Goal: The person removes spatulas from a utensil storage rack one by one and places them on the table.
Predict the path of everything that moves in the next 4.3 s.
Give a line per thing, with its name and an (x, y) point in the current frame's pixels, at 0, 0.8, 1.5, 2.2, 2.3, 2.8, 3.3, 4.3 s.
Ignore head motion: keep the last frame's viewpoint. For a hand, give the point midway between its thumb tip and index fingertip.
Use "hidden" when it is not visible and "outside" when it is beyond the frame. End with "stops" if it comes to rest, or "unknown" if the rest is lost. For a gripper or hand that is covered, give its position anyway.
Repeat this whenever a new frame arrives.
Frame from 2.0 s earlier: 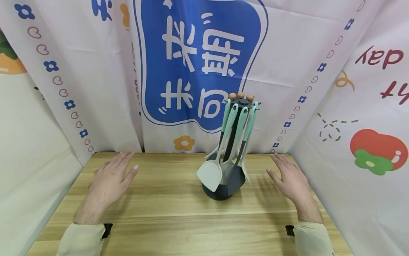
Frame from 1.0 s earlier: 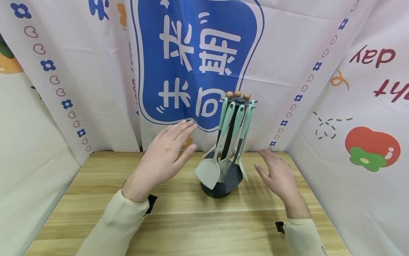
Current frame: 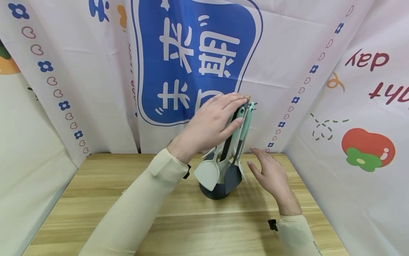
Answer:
cream spatula with mint handle: (242, 149) (242, 149) (244, 148) (250, 143) (251, 143) (258, 141) (265, 142) (273, 152)
right hand: (244, 155) (239, 144) (236, 146) (242, 145) (243, 145) (249, 143) (256, 144) (266, 154)

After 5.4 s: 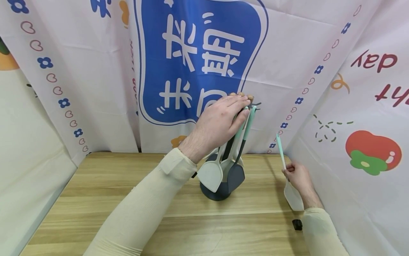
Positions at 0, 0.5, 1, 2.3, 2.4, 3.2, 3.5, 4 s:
cream spatula with mint handle: (286, 170) (289, 178) (291, 184) (289, 186) (290, 186) hidden hidden (300, 189)
right hand: (278, 169) (281, 178) (284, 184) (282, 176) (281, 173) (268, 154) (265, 149) (258, 145)

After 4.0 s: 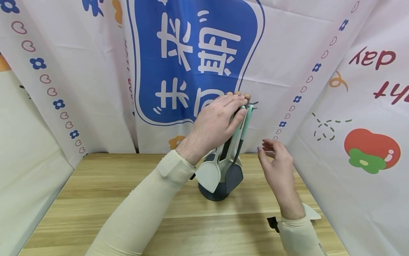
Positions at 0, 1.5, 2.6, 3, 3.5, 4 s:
dark gray spatula with mint handle: (239, 149) (240, 147) (254, 149) (259, 151) (262, 158) (264, 167)
right hand: (255, 145) (234, 145) (248, 145) (253, 145) (256, 150) (258, 157)

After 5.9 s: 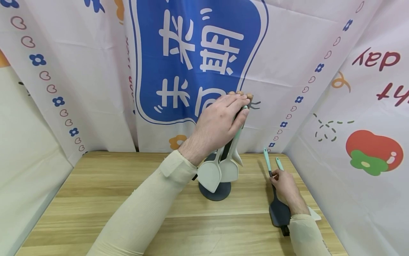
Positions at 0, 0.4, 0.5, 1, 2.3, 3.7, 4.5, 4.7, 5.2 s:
white spatula with wooden handle: (236, 152) (236, 152) (236, 152) (236, 152) (236, 152) (236, 152) (236, 152) (236, 152) (238, 144)
right hand: (265, 177) (266, 178) (266, 178) (265, 179) (266, 182) (247, 148) (233, 137) stops

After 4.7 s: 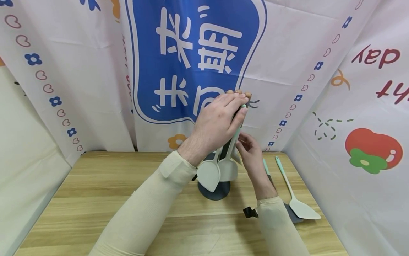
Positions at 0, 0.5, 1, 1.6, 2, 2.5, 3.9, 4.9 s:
white spatula with wooden handle: (235, 150) (237, 143) (240, 137) (250, 131) (254, 134) (257, 144) (258, 172) (258, 185)
right hand: (230, 136) (229, 137) (233, 137) (241, 136) (245, 139) (249, 146) (251, 170) (251, 181)

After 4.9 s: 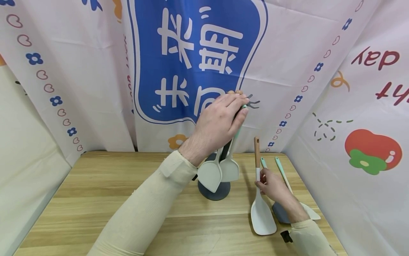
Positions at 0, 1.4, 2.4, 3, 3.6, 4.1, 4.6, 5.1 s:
right hand: (252, 181) (250, 186) (251, 187) (249, 170) (242, 156) (232, 150) (227, 149) (227, 152)

